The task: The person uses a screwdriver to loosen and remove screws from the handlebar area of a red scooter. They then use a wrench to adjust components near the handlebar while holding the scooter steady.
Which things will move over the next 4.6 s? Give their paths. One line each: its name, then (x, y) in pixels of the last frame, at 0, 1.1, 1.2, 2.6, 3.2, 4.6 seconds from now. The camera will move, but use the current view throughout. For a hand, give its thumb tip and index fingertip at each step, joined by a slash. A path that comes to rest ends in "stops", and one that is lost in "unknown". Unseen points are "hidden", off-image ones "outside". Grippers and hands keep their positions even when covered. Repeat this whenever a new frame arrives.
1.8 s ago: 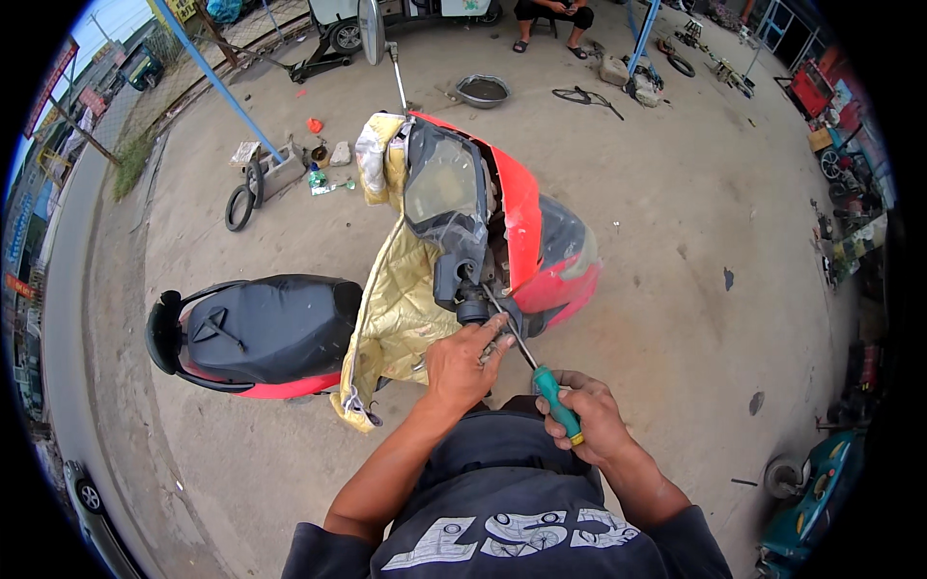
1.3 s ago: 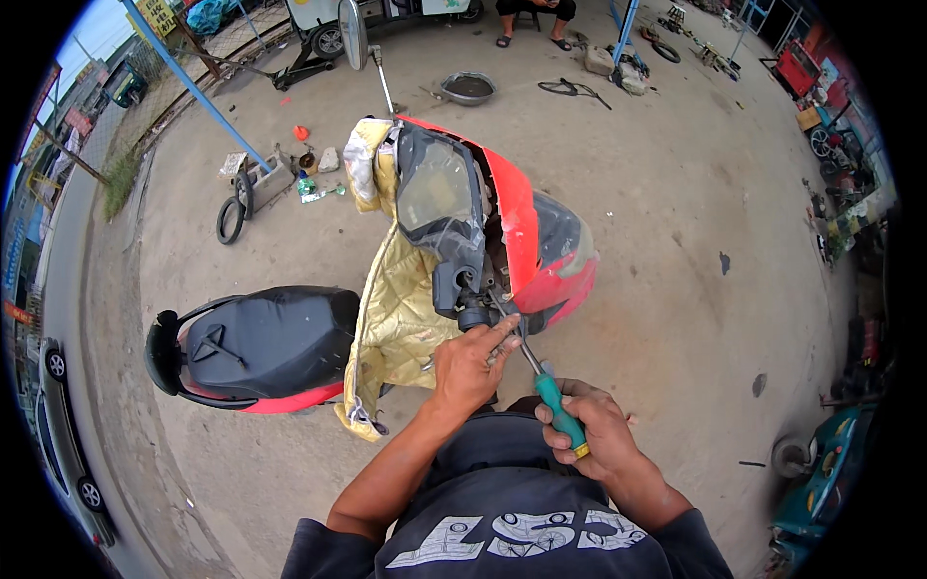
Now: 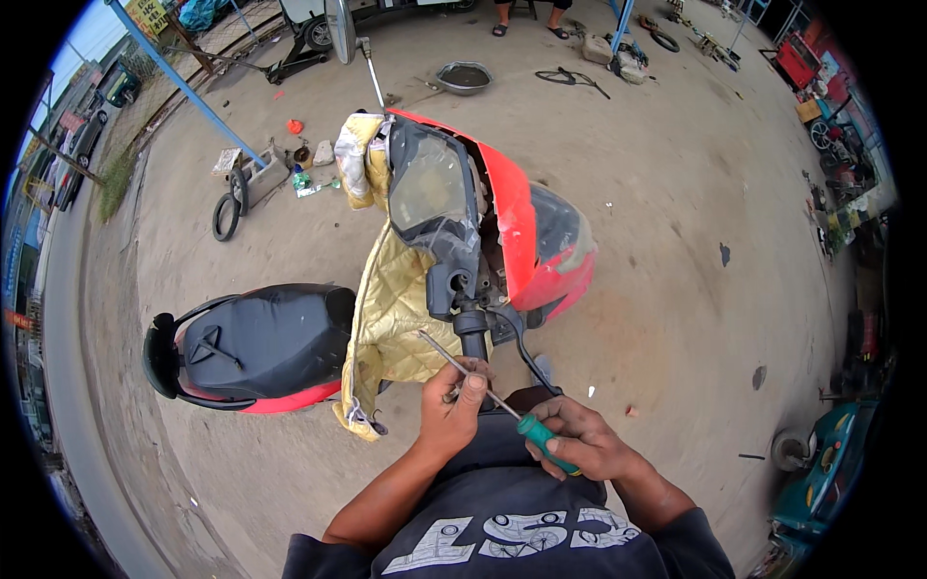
green-handled screwdriver: (521, 421) (443, 453) (444, 453) (419, 459) (418, 459) (452, 492)
silver open-end wrench: (453, 392) (419, 457) (419, 458) (374, 457) (430, 440) (464, 473)
black brake reservoir lid: hidden hidden hidden (507, 204) (506, 246) hidden
left hand: (482, 367)/(483, 372) (378, 430)/(406, 436) (378, 431)/(406, 437) (326, 443)/(368, 451) (328, 426)/(375, 441) (377, 469)/(416, 479)
right hand: (548, 446)/(529, 424) (493, 276)/(488, 234) (493, 276)/(487, 233) (513, 217)/(510, 200) (540, 217)/(500, 236) (502, 292)/(505, 268)

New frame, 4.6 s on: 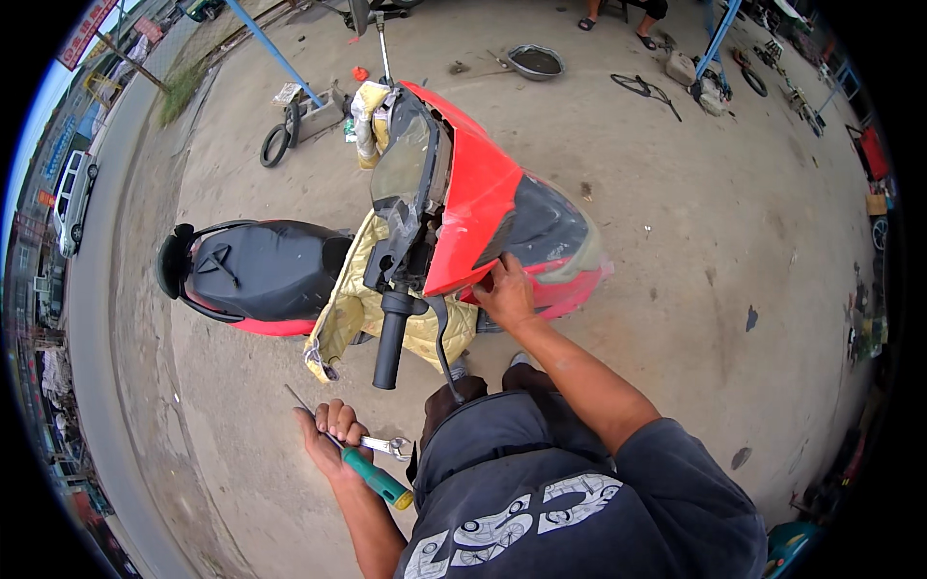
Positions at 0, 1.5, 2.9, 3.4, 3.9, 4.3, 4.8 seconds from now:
green-handled screwdriver: (348, 453) (335, 429) hidden hidden hidden hidden (346, 431)
silver open-end wrench: (365, 440) (348, 419) hidden hidden hidden hidden (358, 421)
left hand: (293, 406)/(319, 428) (284, 380)/(309, 405) unknown
right hand: (477, 285)/(487, 262) (449, 271)/(462, 258) (445, 265)/(459, 258) (448, 270)/(458, 261) (448, 265)/(458, 256) (453, 268)/(460, 263) (449, 243)/(454, 239)

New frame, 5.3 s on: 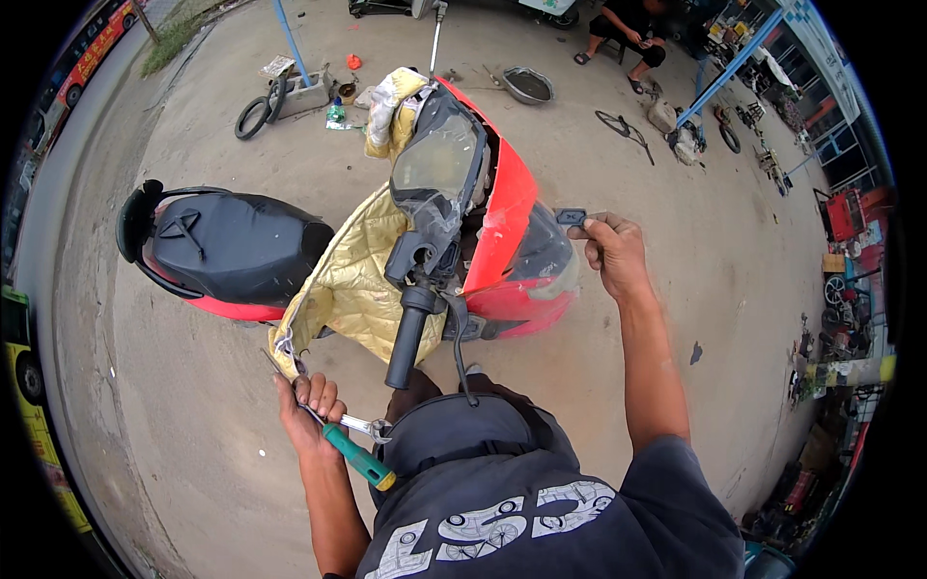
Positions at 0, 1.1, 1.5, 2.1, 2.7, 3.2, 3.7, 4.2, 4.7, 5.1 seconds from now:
right hand: (580, 224)/(573, 234) (471, 299)/(466, 308) (473, 298)/(468, 304) (517, 277)/(516, 284) (466, 261)/(476, 259) (462, 270)/(480, 261) (466, 261)/(481, 259) (465, 264)/(476, 264) (466, 258)/(479, 257) (472, 253)/(482, 253)

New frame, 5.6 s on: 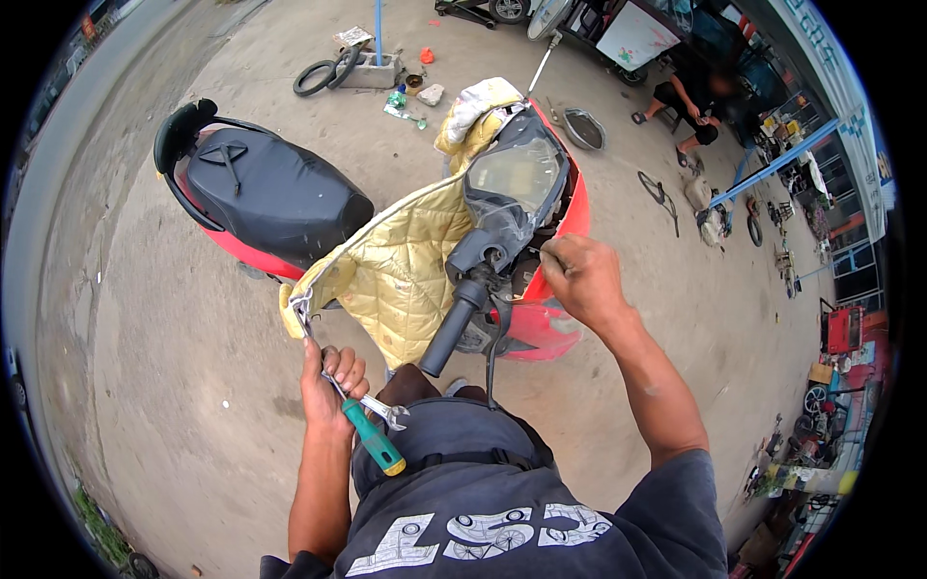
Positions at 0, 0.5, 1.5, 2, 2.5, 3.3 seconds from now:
green-handled screwdriver: (350, 407) (354, 403) (356, 402) (354, 401) (346, 393) (325, 362)
silver open-end wrench: (368, 401) (371, 398) (373, 397) (371, 396) (364, 389) (345, 364)
black rubber reservoir seal: (549, 258) (560, 237) (572, 186) stops
left hand: (303, 336)/(326, 371) (308, 333)/(331, 370) (310, 331)/(332, 368) (309, 331)/(332, 368) (307, 323)/(326, 358) (312, 281)/(317, 323)
right hand: (550, 257)/(550, 252) (574, 241)/(569, 243) (575, 195)/(584, 206) (576, 197)/(585, 210) (584, 202)/(589, 216) (567, 415)/(562, 415)

